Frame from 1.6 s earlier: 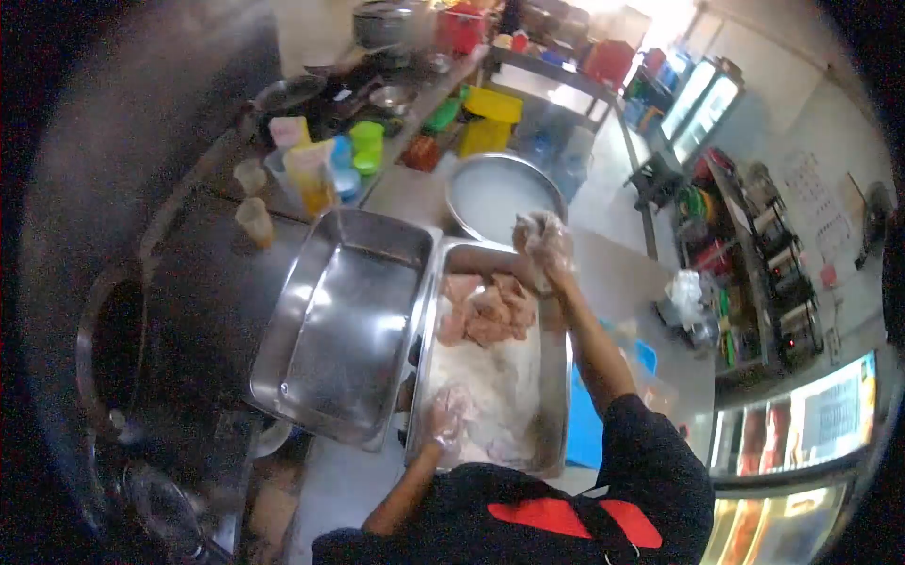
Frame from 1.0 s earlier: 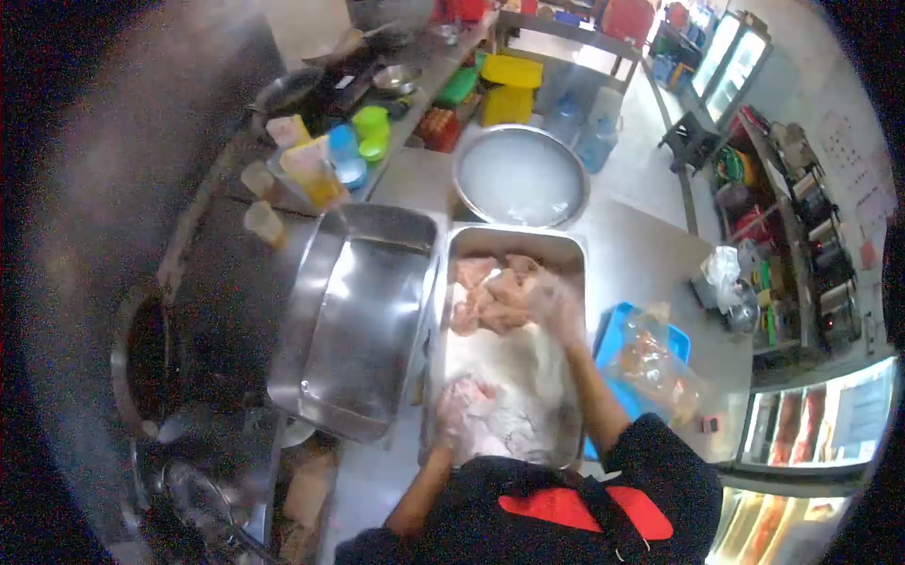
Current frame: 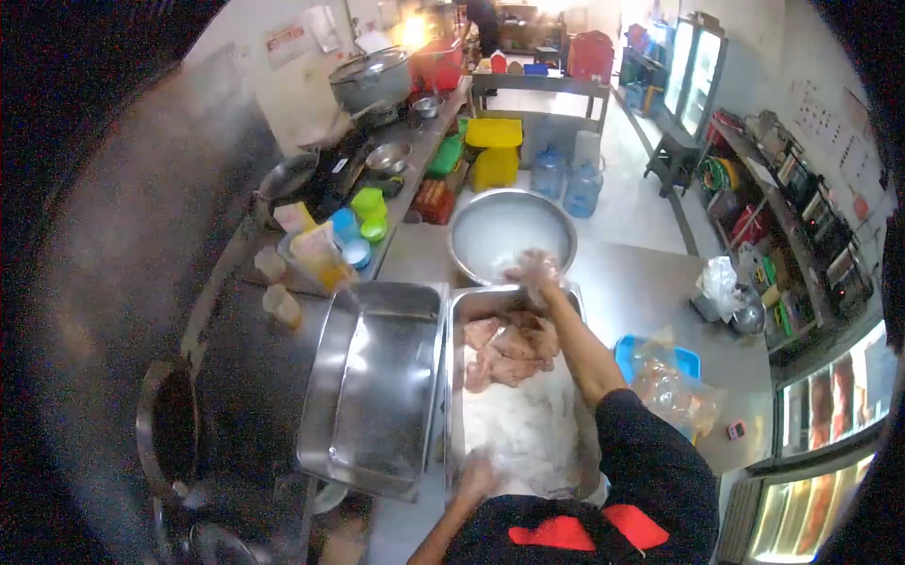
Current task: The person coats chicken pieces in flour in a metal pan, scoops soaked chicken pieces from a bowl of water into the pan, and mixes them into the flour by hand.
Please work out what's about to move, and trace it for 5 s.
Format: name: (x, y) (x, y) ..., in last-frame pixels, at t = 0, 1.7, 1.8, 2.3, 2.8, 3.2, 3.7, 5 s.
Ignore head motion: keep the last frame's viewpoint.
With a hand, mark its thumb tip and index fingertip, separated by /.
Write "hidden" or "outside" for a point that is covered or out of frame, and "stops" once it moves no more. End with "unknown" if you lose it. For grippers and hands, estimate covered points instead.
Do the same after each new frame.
flour-coated chicken piece: hidden (530, 433) (533, 432) (536, 432) (525, 269) (515, 258) (515, 270) (515, 270)
left hand: (509, 468)/(489, 447) (515, 435)/(506, 422) (524, 438)/(518, 425) (518, 429)/(518, 424) (486, 453)/(481, 443) (476, 446)/(477, 442) (498, 415)/(504, 402) (523, 414)/(522, 400)
right hand: (522, 261)/(526, 256) (541, 431)/(547, 420) (549, 427)/(555, 417) (546, 421)/(546, 413) (531, 261)/(527, 267) (521, 252)/(519, 252) (512, 428)/(513, 417) (554, 442)/(561, 436)

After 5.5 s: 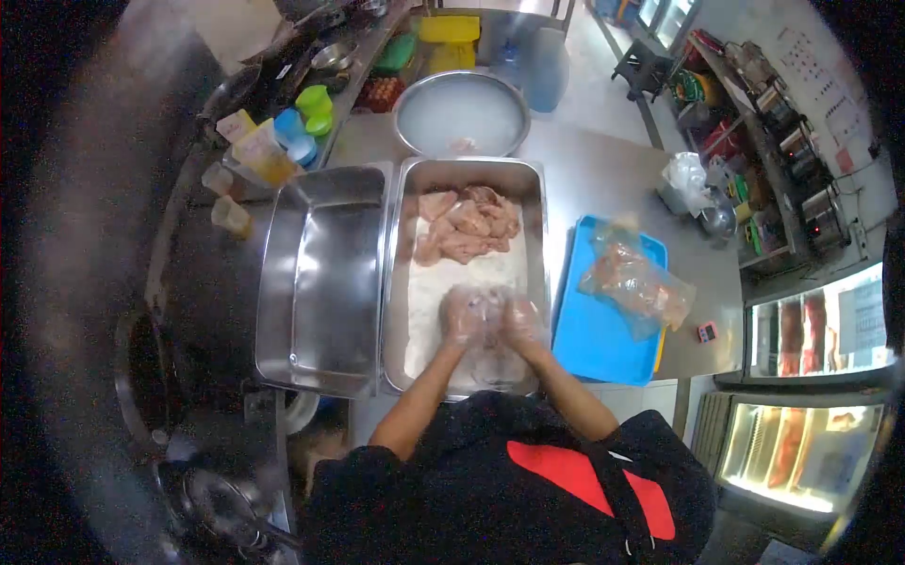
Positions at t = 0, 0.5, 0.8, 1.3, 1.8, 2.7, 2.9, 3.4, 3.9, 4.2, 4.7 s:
flour-coated chicken piece: (489, 305) (479, 302) (483, 189) (493, 122) hidden hidden hidden hidden hidden hidden hidden
flour-coated chicken piece: hidden hidden hidden (402, 301) (425, 124) hidden hidden hidden hidden hidden hidden
left hand: (477, 296)/(472, 293) (465, 300)/(462, 304) (450, 316)/(443, 314) (408, 295)/(399, 291) (419, 115)/(412, 118) (506, 343)/(499, 323) (467, 331)/(466, 315) (459, 283)/(437, 254) (450, 367)/(435, 358) (447, 373)/(433, 364) (453, 359)/(443, 352)
right hand: (500, 300)/(505, 295) (485, 288)/(488, 285) (510, 178)/(490, 178) (492, 108)/(489, 112) (602, 315)/(610, 313) (486, 288)/(496, 255) (481, 284)/(493, 257) (461, 359)/(462, 354) (503, 337)/(503, 330) (507, 342)/(507, 339) (482, 346)/(484, 332)

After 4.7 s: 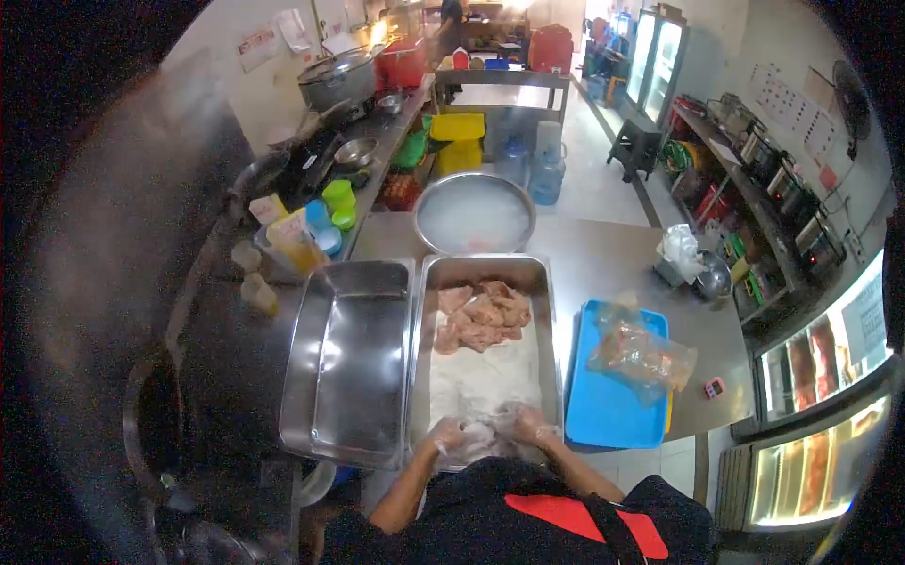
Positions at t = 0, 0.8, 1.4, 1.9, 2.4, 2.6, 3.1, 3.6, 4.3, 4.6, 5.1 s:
flour-coated chicken piece: hidden hidden (500, 415) (519, 381) (509, 367) (492, 356) (474, 222) hidden hidden hidden hidden
flour-coated chicken piece: hidden hidden hidden hidden hidden hidden (454, 411) (461, 357) (508, 276) (504, 230) hidden
left hand: (472, 437)/(462, 432) (458, 415)/(464, 406) (480, 423)/(483, 402) (466, 396)/(468, 387) (465, 386)/(468, 374) (475, 385)/(480, 372) (451, 408)/(444, 401) (425, 358)/(456, 349) (479, 413)/(462, 402) (482, 437)/(455, 418) (482, 417)/(459, 405)
right hand: (500, 423)/(501, 412) (502, 408)/(505, 408) (503, 402)/(506, 401) (516, 384)/(517, 381) (508, 373)/(513, 368) (498, 350)/(493, 342) (471, 209)/(471, 212) (469, 369)/(468, 352) (503, 268)/(507, 263) (501, 217)/(502, 217) (521, 357)/(519, 352)

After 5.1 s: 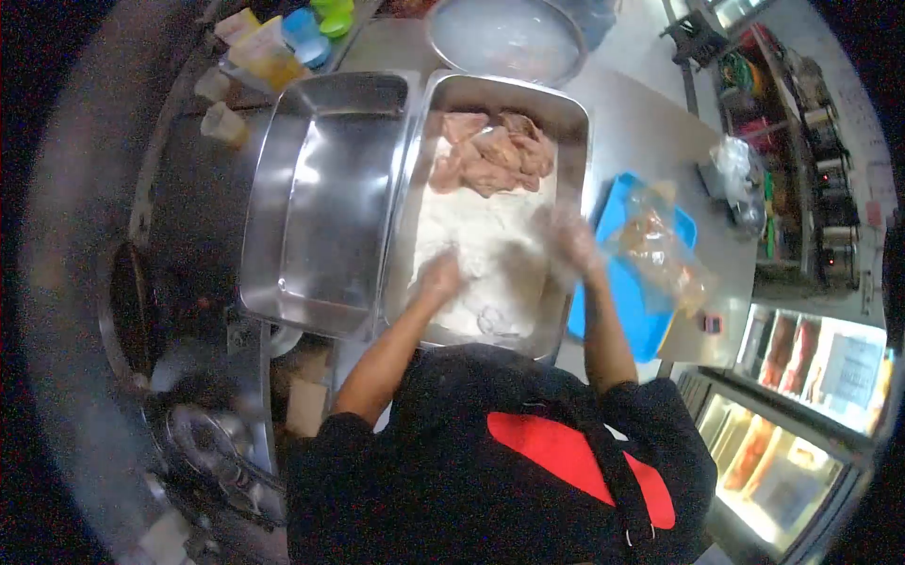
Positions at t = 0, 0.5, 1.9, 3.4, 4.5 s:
flour-coated chicken piece: (492, 319) (494, 311) (512, 262) (521, 54) hidden
left hand: (475, 279)/(450, 258) (496, 285)/(481, 253) (505, 269)/(499, 255) (457, 284)/(450, 257) (441, 227)/(465, 216)
right hand: (540, 222)/(537, 215) (506, 320)/(508, 315) (520, 261)/(518, 253) (505, 50)/(523, 51) (487, 265)/(489, 236)

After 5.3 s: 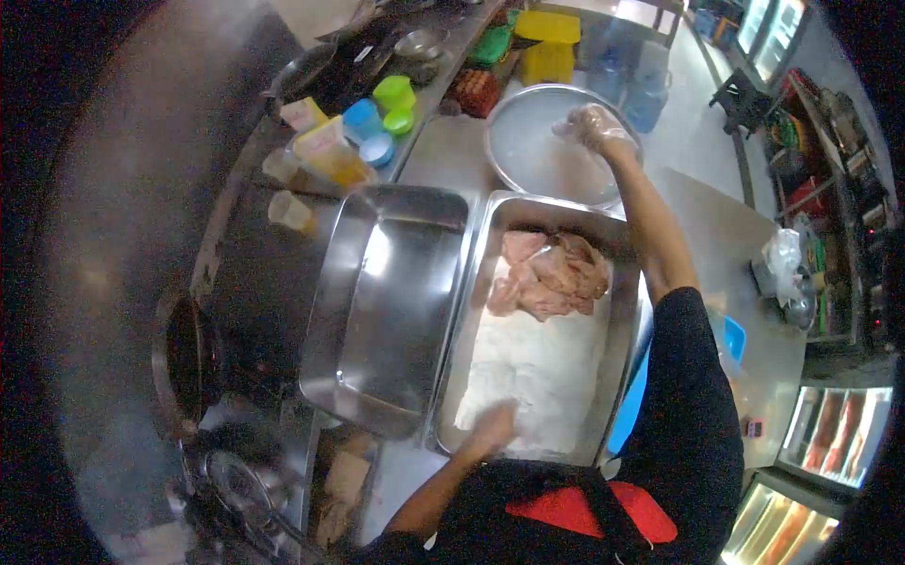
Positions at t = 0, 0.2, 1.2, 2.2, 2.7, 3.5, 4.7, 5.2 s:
flour-coated chicken piece: hidden hidden hidden (573, 388) (569, 393) (526, 379) (541, 342) (563, 133)
left hand: (524, 427)/(513, 407) (523, 425)/(513, 407) (520, 430)/(518, 404) (525, 451)/(529, 429) (539, 380)/(547, 345) (516, 356)/(538, 356) (508, 351)/(524, 334) (504, 355)/(497, 331)
right hand: (570, 121)/(576, 127) (586, 120)/(588, 119) (521, 422)/(534, 414) (571, 393)/(563, 395) (567, 398)/(572, 395) (530, 390)/(535, 383) (545, 356)/(557, 349) (555, 130)/(565, 131)

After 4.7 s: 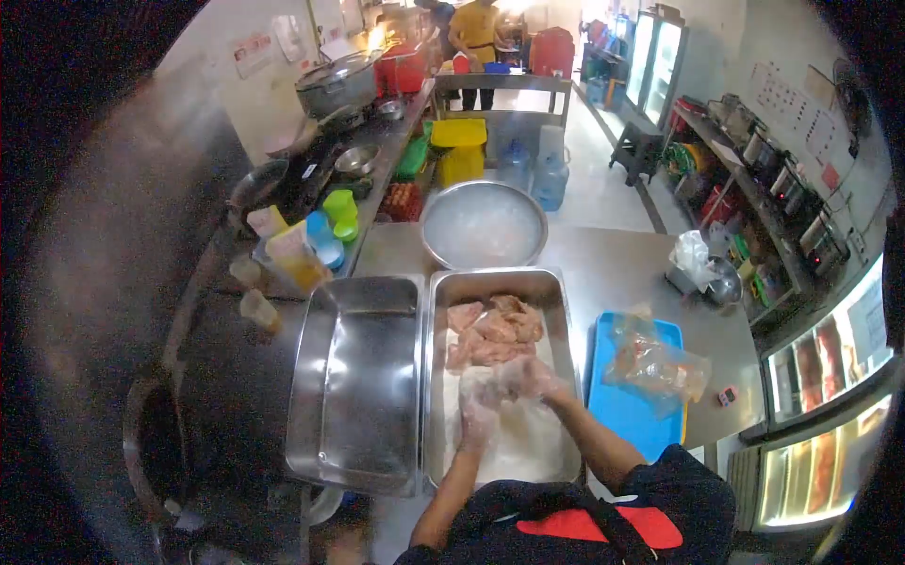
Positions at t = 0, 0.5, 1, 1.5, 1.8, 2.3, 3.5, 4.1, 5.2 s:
flour-coated chicken piece: (498, 381) (480, 213) (485, 238) hidden hidden hidden hidden hidden hidden
left hand: (472, 396)/(482, 382) (469, 394)/(459, 381) (468, 408)/(467, 388) (522, 427)/(520, 407) (520, 454)/(527, 437) (504, 418)/(486, 393) (493, 453)/(492, 429) (519, 438)/(529, 421) (461, 467)/(457, 465)
right hand: (503, 378)/(512, 374) (473, 212)/(481, 212) (480, 205)/(482, 206) (518, 387)/(515, 383) (535, 400)/(534, 391) (503, 466)/(503, 465) (488, 460)/(491, 463) (509, 373)/(511, 367) (516, 217)/(515, 219)

